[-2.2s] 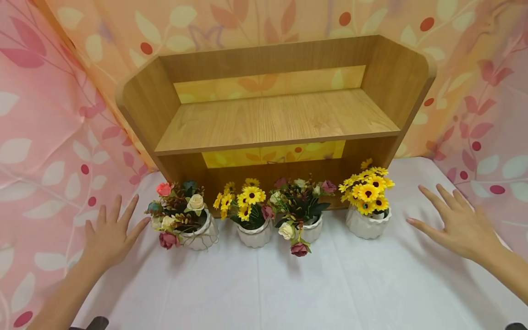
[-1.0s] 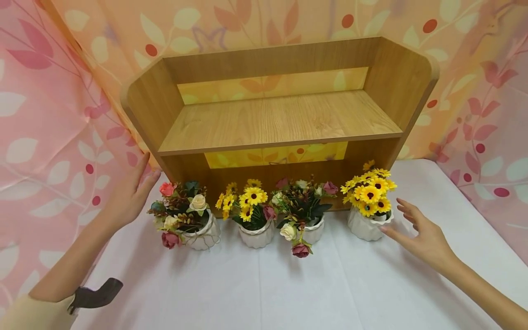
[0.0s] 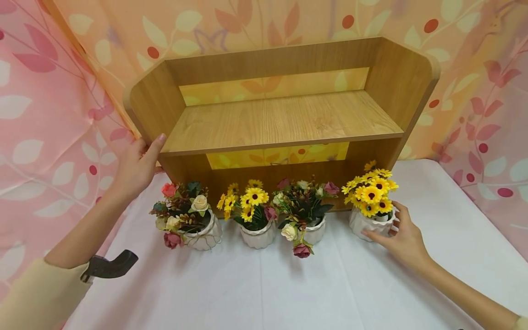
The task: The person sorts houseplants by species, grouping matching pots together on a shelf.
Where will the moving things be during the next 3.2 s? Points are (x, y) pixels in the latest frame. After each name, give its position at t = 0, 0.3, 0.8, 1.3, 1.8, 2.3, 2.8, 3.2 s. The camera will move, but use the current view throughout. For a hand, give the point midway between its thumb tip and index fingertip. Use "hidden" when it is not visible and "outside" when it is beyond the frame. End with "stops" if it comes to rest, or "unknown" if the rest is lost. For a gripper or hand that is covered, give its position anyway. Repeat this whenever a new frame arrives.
full yellow sunflowers in white pot: (370, 206) (371, 206) (383, 205) (390, 200) (390, 184) (386, 158) (373, 121) (351, 96)
left hand: (160, 136) (162, 139) (162, 144) stops
right hand: (379, 218) (380, 219) (393, 218) (401, 215) (402, 203) (397, 178) (385, 140) (363, 115)

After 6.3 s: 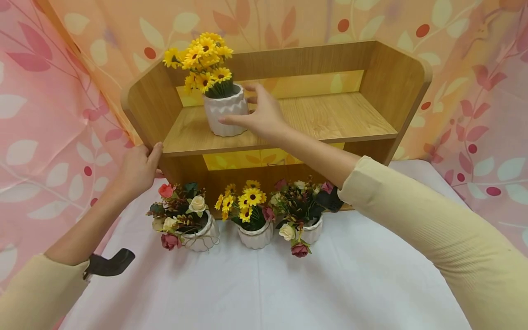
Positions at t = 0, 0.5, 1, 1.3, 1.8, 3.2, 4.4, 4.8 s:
yellow sunflowers in white pot with twine: (250, 215) (250, 215) (250, 215) (250, 215) (250, 215) (247, 214) (234, 203) (234, 191)
right hand: (231, 101) (230, 133) (237, 190) (246, 213) (255, 223) (250, 223) (238, 212) (242, 202)

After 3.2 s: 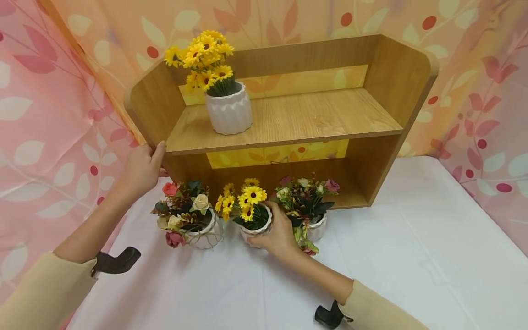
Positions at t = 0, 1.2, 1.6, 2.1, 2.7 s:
yellow sunflowers in white pot with twine: (250, 213) (236, 201) (236, 189) (245, 160) (271, 114)
right hand: (253, 221) (241, 211) (244, 200) (257, 170) (283, 127)

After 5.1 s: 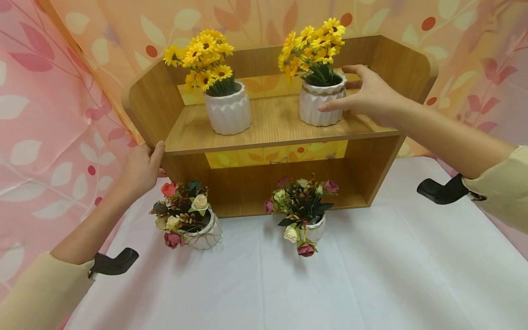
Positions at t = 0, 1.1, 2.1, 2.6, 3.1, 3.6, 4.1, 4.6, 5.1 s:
purple and cream roses in white pot: (304, 214) (304, 214) (304, 214) (304, 214) (304, 214) (304, 214) (303, 213) (301, 212) (289, 205)
right hand: (333, 81) (339, 128) (327, 192) (328, 206) (320, 221) (313, 227) (310, 232) (310, 231) (301, 223)

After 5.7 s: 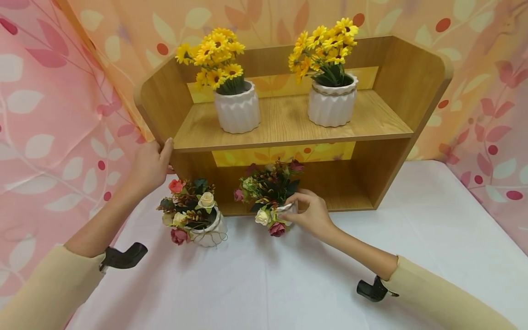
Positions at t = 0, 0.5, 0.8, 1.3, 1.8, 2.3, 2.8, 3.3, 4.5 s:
purple and cream roses in white pot: (273, 195) (260, 188) (255, 184) (248, 179) stops
right hand: (283, 214) (267, 206) (260, 200) (253, 193) (251, 192) (254, 195) (256, 212) (248, 227) (213, 233)

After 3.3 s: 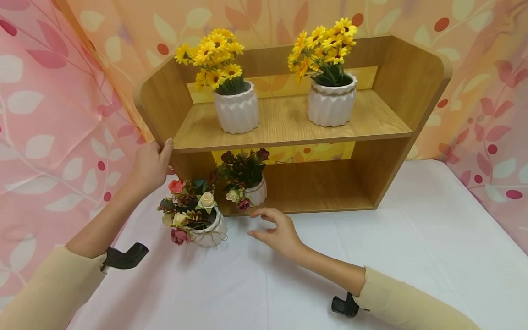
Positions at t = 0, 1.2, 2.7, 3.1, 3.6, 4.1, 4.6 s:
multicolored roses in white pot with twine: (196, 214) (196, 214) (191, 216) (187, 227) (194, 241) (215, 246) (247, 240)
right hand: (248, 227) (213, 233) (203, 241) (206, 248) (216, 260) (239, 266) (272, 263)

